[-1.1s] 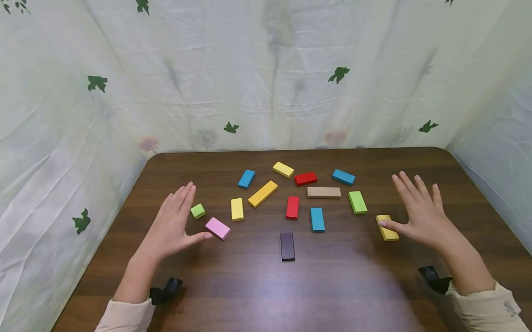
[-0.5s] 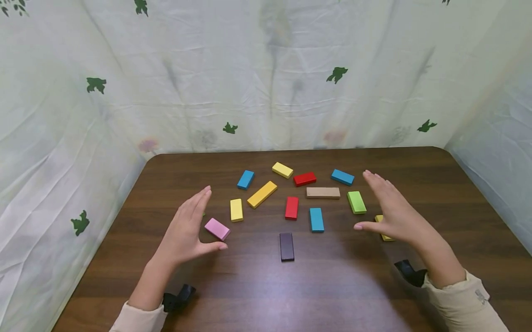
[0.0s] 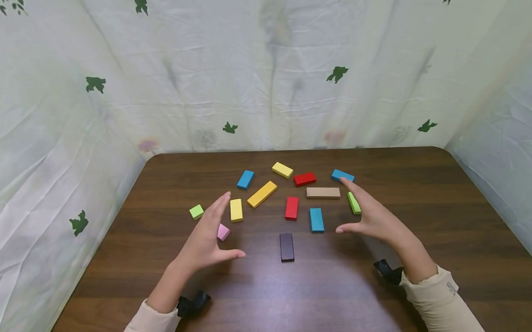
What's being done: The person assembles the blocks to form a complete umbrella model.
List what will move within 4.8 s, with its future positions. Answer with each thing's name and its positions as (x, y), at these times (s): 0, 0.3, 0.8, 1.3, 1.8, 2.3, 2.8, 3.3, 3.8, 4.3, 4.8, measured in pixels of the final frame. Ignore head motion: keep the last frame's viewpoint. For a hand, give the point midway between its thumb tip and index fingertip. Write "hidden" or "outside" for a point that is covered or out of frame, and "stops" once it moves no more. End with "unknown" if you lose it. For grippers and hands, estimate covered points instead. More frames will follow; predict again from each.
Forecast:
dark purple block: (287, 247) (287, 247) (287, 247) (287, 247) (287, 247) (290, 248) (296, 251) (301, 253) (303, 253) stops
blue block: (317, 219) (317, 219) (317, 219) (317, 219) (317, 219) (314, 218) (307, 221) (302, 221) stops
left hand: (230, 225) (243, 231) (261, 236) (271, 243) (276, 246) (279, 248) (285, 251) (290, 252) (292, 252) (294, 248) (296, 246)
right hand: (331, 204) (321, 207) (314, 212) (312, 216) (311, 218) (308, 217) (301, 220) (296, 221) (294, 220) stops

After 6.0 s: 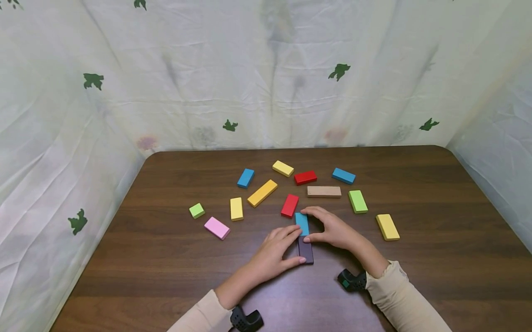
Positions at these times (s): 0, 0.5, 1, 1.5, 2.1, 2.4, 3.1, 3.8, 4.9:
left hand: (296, 244) (296, 244) (297, 243) (296, 243) (285, 225) (279, 215) (281, 206) (283, 202) (287, 197)
right hand: (294, 225) (295, 225) (297, 233) (298, 239) stops

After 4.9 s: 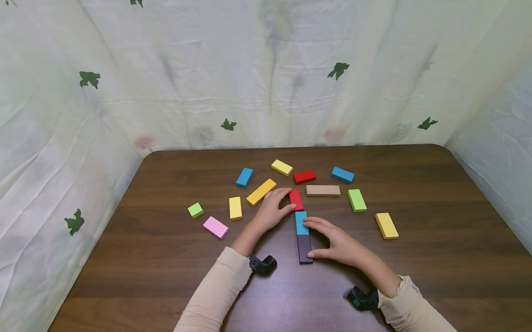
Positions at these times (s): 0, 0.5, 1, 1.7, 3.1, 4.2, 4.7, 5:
long orange-yellow block: (261, 192) (261, 192) (261, 192) (261, 192) (263, 191) (269, 187) (279, 187) (281, 188)
left hand: (286, 197) (289, 198) (289, 198) (289, 198) (265, 185) (265, 185) (275, 185) (277, 186)

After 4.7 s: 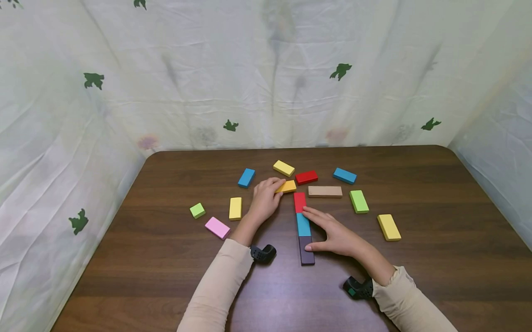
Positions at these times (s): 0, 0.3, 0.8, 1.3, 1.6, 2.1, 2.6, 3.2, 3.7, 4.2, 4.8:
left hand: (276, 186) (279, 187) (280, 188) (280, 188) (284, 193) (289, 199) stops

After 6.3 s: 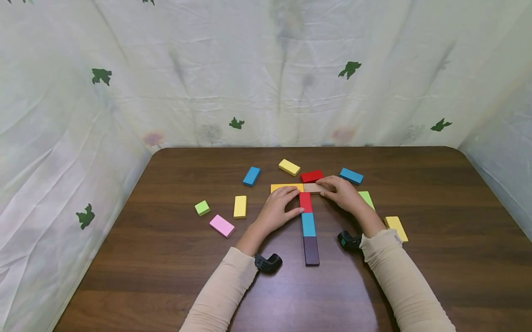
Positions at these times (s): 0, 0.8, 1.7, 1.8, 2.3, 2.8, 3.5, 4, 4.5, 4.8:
lime green rectangular block: (367, 199) (367, 199) (367, 199) (367, 199) (367, 199) (365, 202) (361, 199) (351, 192) (345, 188) (344, 185)

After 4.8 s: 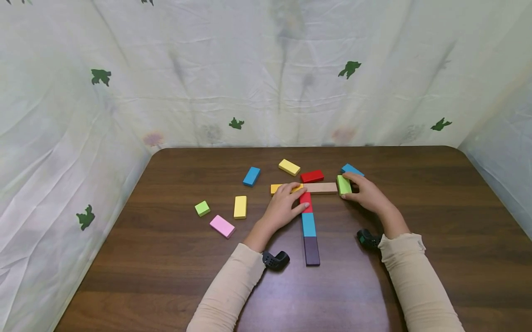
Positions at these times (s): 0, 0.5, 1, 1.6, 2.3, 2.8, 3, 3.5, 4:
red block: (313, 176) (313, 176) (313, 176) (313, 176) (313, 176) (313, 176) (312, 176) (312, 176) (317, 165)
right hand: (334, 184) (332, 182) (331, 182) (329, 177) (314, 169) (307, 172) (306, 173) (305, 174) (310, 165)

